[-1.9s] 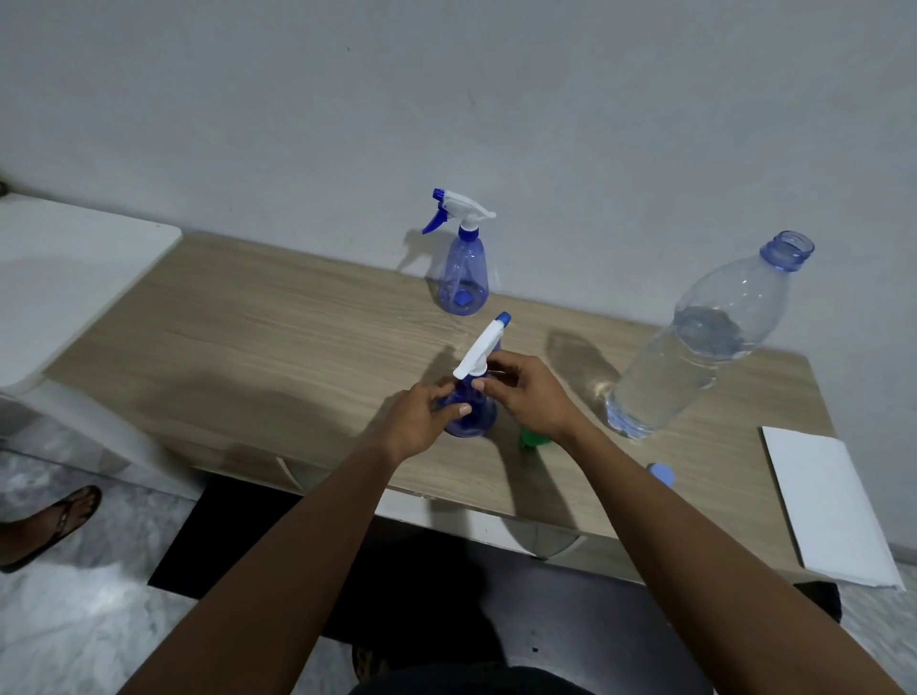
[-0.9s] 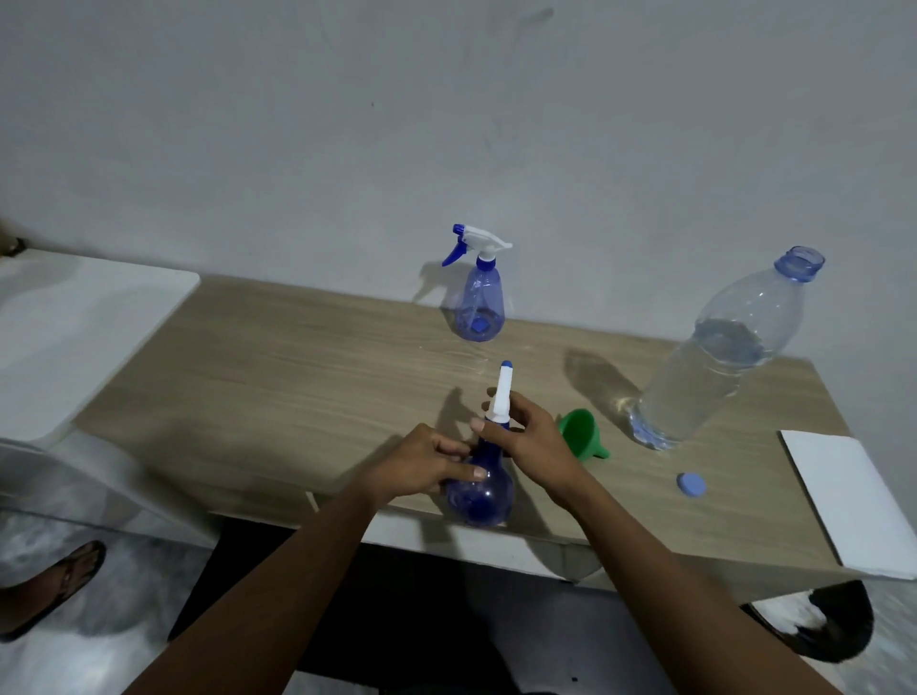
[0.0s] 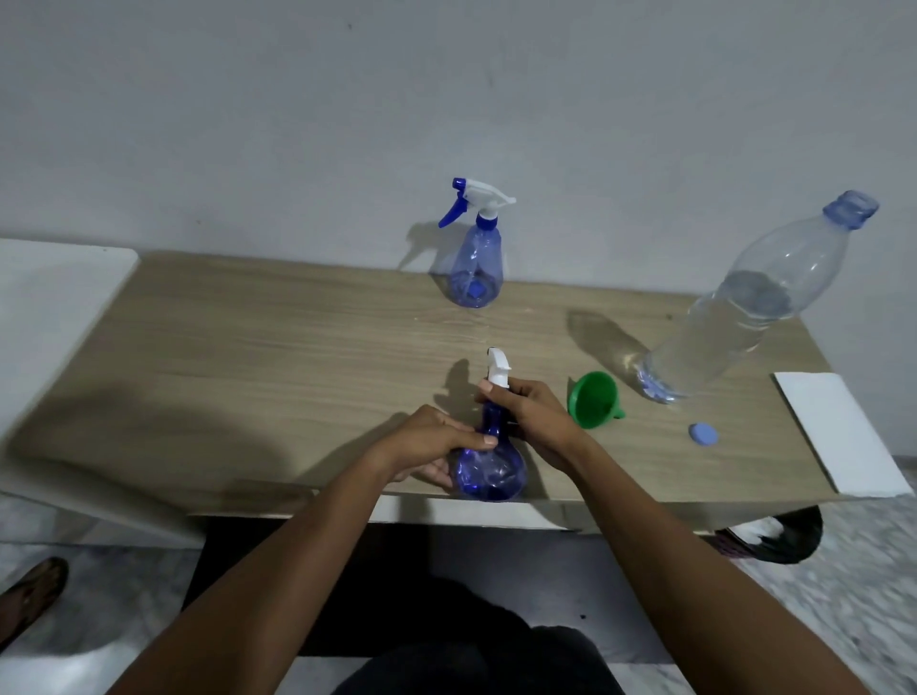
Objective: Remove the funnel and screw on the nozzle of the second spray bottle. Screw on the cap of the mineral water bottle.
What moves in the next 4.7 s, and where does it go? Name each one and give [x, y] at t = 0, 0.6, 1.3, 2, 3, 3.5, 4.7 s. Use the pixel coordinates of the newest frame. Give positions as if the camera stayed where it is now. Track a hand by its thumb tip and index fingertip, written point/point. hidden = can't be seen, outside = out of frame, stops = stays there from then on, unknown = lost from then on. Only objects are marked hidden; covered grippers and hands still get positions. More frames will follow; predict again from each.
round blue spray bottle with white nozzle: [491, 450] [494, 446] [498, 442] [511, 380] [540, 279] stops
blue bottle cap: [704, 433] [704, 433] [704, 433] [704, 433] hidden hidden [746, 395]
left hand: [496, 446]/[488, 445] [497, 441]/[489, 441] [500, 435]/[494, 435] [518, 386]/[497, 367] [536, 295]/[528, 271] [534, 315]/[527, 298] [786, 347]/[747, 295]
right hand: [477, 386]/[476, 401] [478, 382]/[478, 395] [481, 377]/[479, 387] [508, 342]/[524, 335] [545, 281]/[548, 256] [550, 278]/[567, 252] [742, 401]/[738, 394]

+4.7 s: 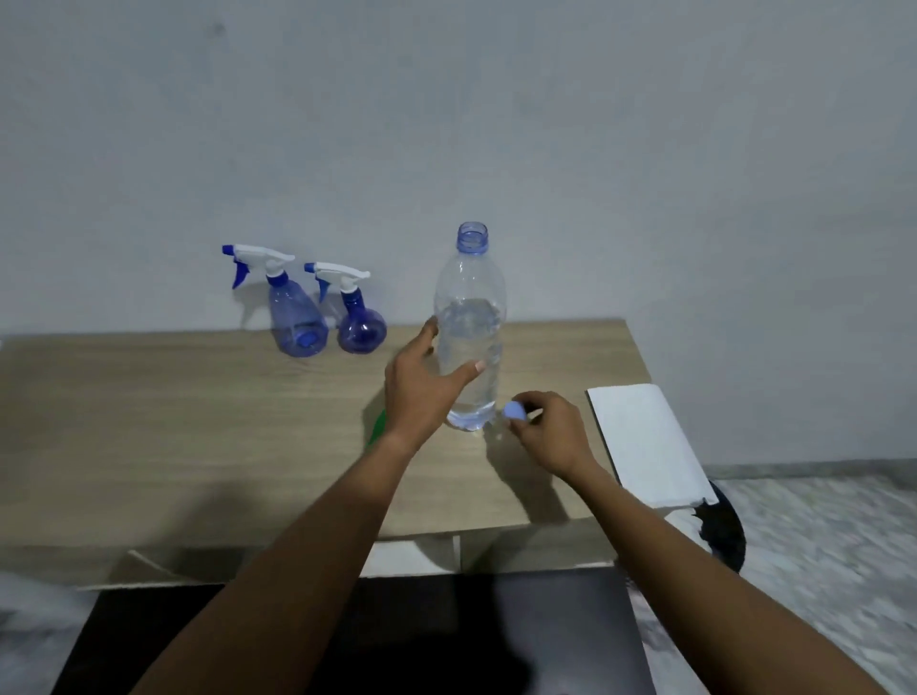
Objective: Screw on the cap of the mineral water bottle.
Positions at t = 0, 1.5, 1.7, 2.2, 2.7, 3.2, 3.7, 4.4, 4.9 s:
blue bottle cap: [514, 411] [469, 224] [468, 223] [468, 220] [469, 223] [467, 220] [470, 228] stops
left hand: [485, 362]/[454, 318] [482, 282]/[466, 239] [480, 283]/[465, 239] [479, 280]/[465, 240] [479, 281]/[466, 241] [481, 280]/[466, 244] [485, 279]/[470, 240] [486, 280]/[465, 240] [480, 287]/[463, 242]
right hand: [507, 417]/[511, 410] [481, 231]/[456, 217] [480, 230]/[454, 220] [484, 228]/[454, 219] [479, 230]/[453, 220] [444, 232]/[512, 225] [476, 240]/[463, 229] [471, 243]/[464, 232] [461, 245]/[469, 234]

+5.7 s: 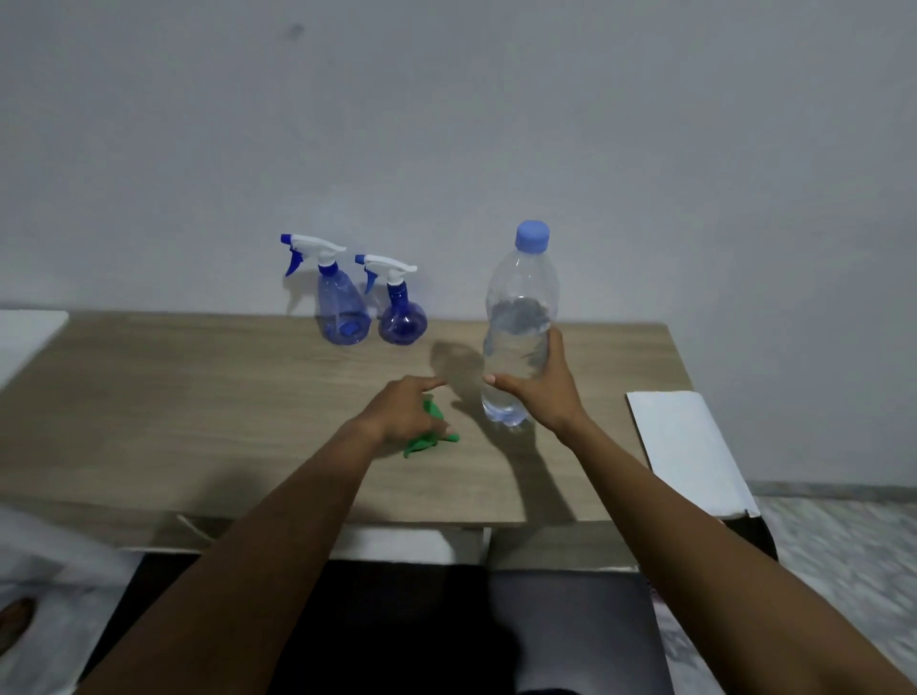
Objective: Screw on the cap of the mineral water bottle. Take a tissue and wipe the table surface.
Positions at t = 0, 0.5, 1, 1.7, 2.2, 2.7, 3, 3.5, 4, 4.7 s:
large clear water bottle: [519, 330] [518, 326] [519, 320] [511, 257] stops
blue bottle cap: [533, 235] [531, 239] [531, 229] [515, 172] [524, 168] stops
green plastic funnel: [428, 430] [431, 434] [433, 377] [461, 334] [460, 336] [458, 333] stops
left hand: [451, 434]/[444, 380] [419, 446]/[440, 414] [452, 387]/[428, 365] [471, 341]/[450, 335] [465, 340]/[447, 334] [462, 335]/[444, 330] [465, 334]/[444, 327] [485, 365]/[466, 348] [617, 462]/[609, 435] [705, 502]/[683, 454]
right hand: [485, 381]/[527, 328] [485, 381]/[531, 333] [494, 367]/[531, 326] [491, 300]/[524, 264] [491, 300]/[525, 260] [488, 301]/[525, 260] [489, 311]/[523, 271] [533, 371]/[562, 338] [697, 476]/[710, 466] [730, 473]/[732, 471]

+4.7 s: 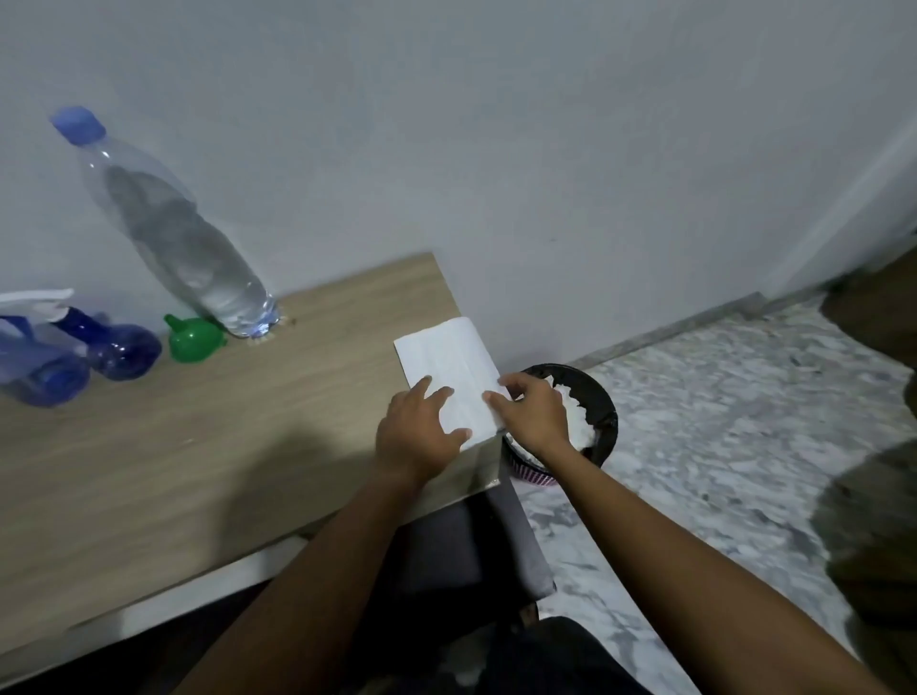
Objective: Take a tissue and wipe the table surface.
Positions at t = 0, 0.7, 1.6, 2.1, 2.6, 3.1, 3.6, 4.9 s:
left hand: [469, 430]/[448, 388] [469, 441]/[445, 405] [469, 448]/[439, 419] [473, 451]/[418, 371] [461, 430]/[429, 374] [440, 424]/[449, 371] [464, 406]/[441, 381] [447, 396]/[444, 379]
right hand: [487, 392]/[496, 386] [499, 387]/[505, 379] [485, 393]/[483, 395] [460, 394]/[461, 388] [478, 352]/[470, 336] [470, 394]/[470, 386] [511, 391]/[498, 408] [473, 394]/[486, 375]

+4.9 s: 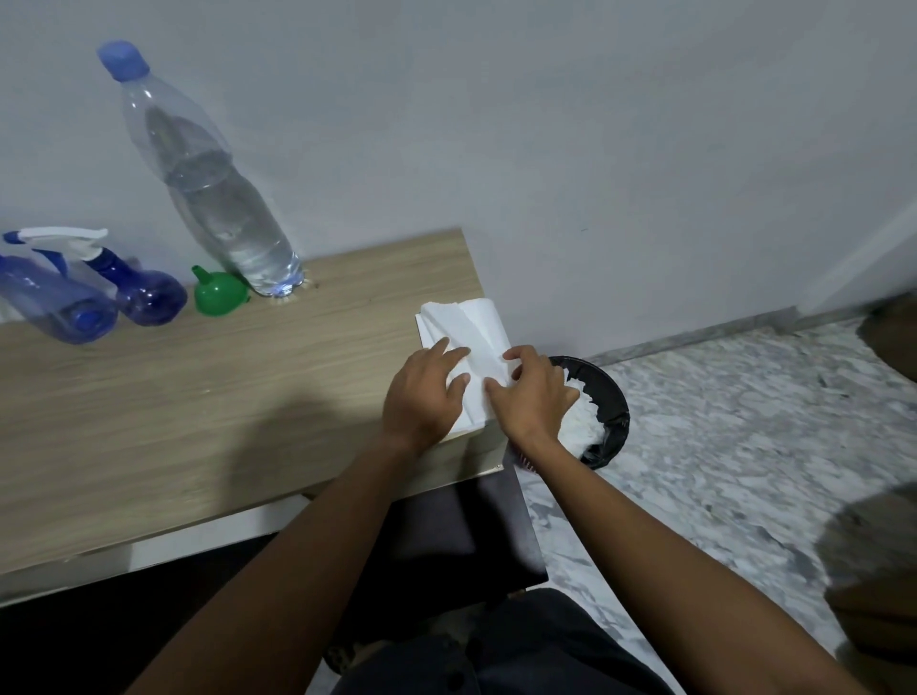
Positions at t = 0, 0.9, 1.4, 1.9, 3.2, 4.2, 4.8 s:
white tissue sheet: [470, 351] [493, 351] [481, 344] [480, 340] [196, 358] [160, 393] [73, 361]
left hand: [463, 375]/[461, 359] [488, 397]/[480, 355] [473, 397]/[465, 359] [457, 395]/[458, 356] [127, 452]/[126, 420] [97, 488]/[77, 435] [61, 492]/[36, 429]
right hand: [488, 377]/[504, 359] [526, 370]/[525, 367] [507, 340]/[505, 340] [516, 322]/[515, 326] [181, 370]/[174, 367] [153, 439]/[161, 408] [98, 381]/[86, 377]

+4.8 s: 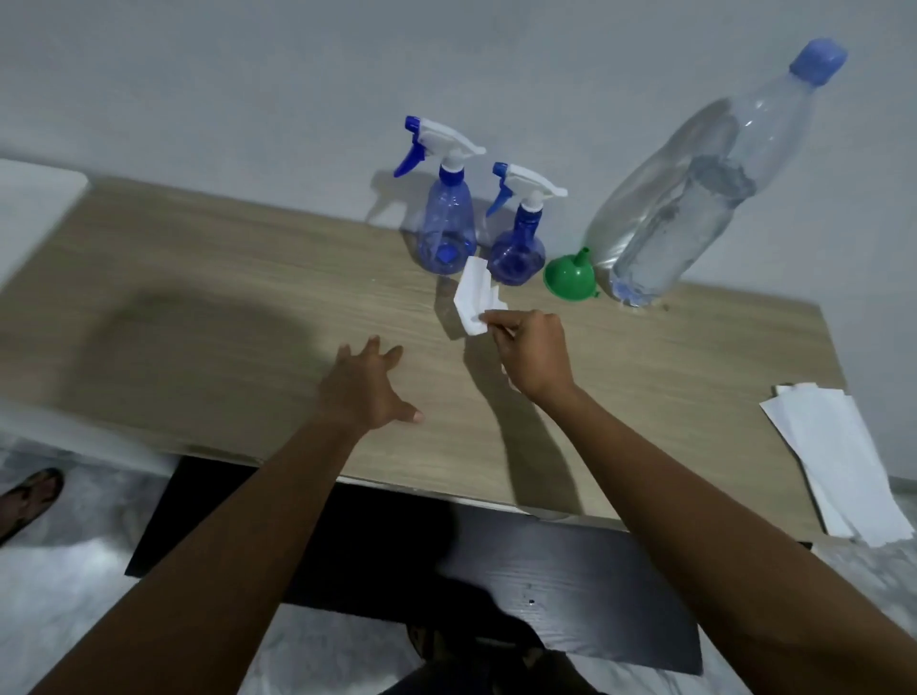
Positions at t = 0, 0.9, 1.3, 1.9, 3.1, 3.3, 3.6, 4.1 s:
white tissue sheet: [480, 301] [436, 282] [439, 288] [450, 350] [469, 315] [496, 360] [529, 412] [526, 410]
left hand: [424, 420]/[396, 344] [423, 416]/[398, 341] [422, 417]/[397, 341] [421, 419]/[397, 342] [424, 418]/[396, 353] [470, 473]/[440, 389] [480, 483]/[449, 391] [476, 474]/[445, 392]
right hand: [495, 330]/[481, 320] [418, 322]/[420, 289] [425, 331]/[423, 297] [459, 372]/[442, 360] [471, 342]/[477, 308] [508, 392]/[506, 352] [538, 452]/[535, 407] [533, 439]/[533, 392]

